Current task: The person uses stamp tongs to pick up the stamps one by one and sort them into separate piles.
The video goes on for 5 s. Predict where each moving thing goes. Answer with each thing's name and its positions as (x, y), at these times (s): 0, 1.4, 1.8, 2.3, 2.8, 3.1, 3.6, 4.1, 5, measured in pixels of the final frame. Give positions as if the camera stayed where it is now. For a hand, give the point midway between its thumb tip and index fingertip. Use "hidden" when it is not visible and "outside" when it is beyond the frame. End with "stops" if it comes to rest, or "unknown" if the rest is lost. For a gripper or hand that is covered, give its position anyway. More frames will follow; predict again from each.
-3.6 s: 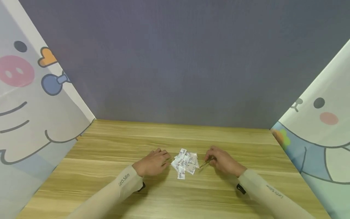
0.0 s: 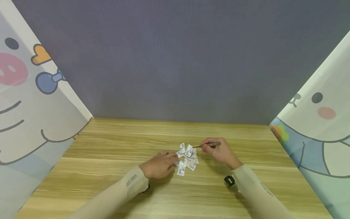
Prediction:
metal stamp tongs: (207, 145) (190, 142) (181, 141) (171, 140) (171, 140) (179, 138) (192, 139) (203, 143) (207, 145)
small white stamp with dark print: (189, 151) (173, 151) (166, 151) (159, 151) stops
left hand: (176, 167) (162, 155) (157, 155) (153, 154) (152, 153) (154, 153) (162, 154) (171, 158) (186, 162)
right hand: (202, 149) (184, 145) (176, 146) (167, 145) (167, 144) (174, 142) (188, 144) (200, 147) (204, 148)

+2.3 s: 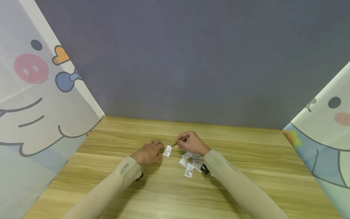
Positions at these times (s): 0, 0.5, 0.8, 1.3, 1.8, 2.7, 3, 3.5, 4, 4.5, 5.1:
metal stamp tongs: (180, 141) (180, 140) (187, 139) (200, 140) (212, 144) (215, 147) stops
left hand: (162, 153) (160, 152) (162, 153) (171, 153) (179, 158) (194, 162) (195, 163) (195, 164) (195, 164) (194, 164) (193, 160)
right hand: (175, 145) (176, 144) (183, 142) (196, 145) (208, 149) (213, 150) stops

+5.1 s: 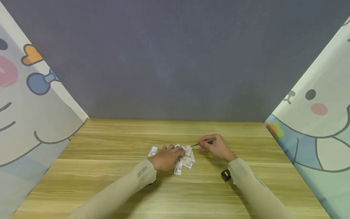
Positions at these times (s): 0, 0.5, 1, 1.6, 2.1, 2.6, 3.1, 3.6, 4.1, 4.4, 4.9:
metal stamp tongs: (203, 142) (207, 142) (218, 141) (227, 141) (232, 142) (221, 142) (205, 146) (197, 150) (193, 155) stops
small white stamp with reddish print: (188, 151) (191, 150) (202, 150) (210, 151) stops
left hand: (181, 158) (182, 156) (180, 157) (183, 157) (182, 156) (174, 154) (170, 155) (170, 158) (169, 166) (170, 174) (171, 172)
right hand: (200, 145) (203, 144) (215, 143) (223, 144) (229, 144) (220, 146) (204, 150) (194, 156) (191, 160) stops

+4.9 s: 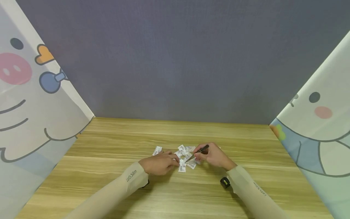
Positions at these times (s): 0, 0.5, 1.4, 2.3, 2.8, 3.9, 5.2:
metal stamp tongs: (197, 153) (203, 149) (198, 148) (200, 145) (193, 144) (167, 140) (204, 140)
small white stamp with dark print: (182, 166) (183, 159) (184, 159) (185, 156) (178, 155) (157, 152) hidden
left hand: (176, 170) (178, 163) (179, 167) (174, 161) (163, 153) (148, 151) (172, 154)
right hand: (195, 158) (201, 153) (195, 151) (198, 148) (190, 147) (163, 143) (202, 143)

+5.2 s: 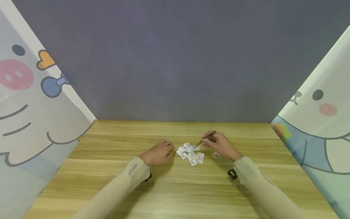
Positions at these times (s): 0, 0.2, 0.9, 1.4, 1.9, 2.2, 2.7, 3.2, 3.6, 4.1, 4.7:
metal stamp tongs: (204, 139) (206, 139) (208, 144) (209, 148) (210, 148) (210, 148) (209, 146) (207, 145) (210, 143) (214, 141) (231, 141)
small white stamp with reddish print: (192, 160) (192, 160) (192, 160) (192, 160) (194, 158) (195, 157) (193, 157) (193, 156) (194, 156) (196, 154) (214, 152)
left hand: (173, 155) (174, 155) (185, 161) (188, 163) (188, 164) (188, 162) (185, 163) (187, 165) (186, 162) (186, 158) (192, 157)
right hand: (203, 143) (204, 142) (205, 149) (208, 151) (208, 151) (209, 150) (208, 148) (206, 148) (208, 146) (212, 143) (230, 143)

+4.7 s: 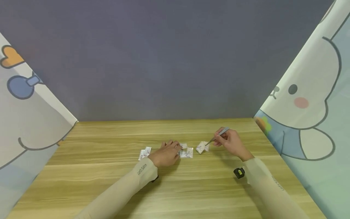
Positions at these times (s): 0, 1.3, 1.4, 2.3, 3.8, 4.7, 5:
metal stamp tongs: (217, 136) (217, 136) (215, 136) (192, 140) (189, 137) stops
left hand: (180, 154) (171, 154) (170, 153) (154, 149) (166, 158) stops
right hand: (216, 138) (217, 137) (215, 138) (190, 144) (187, 139) stops

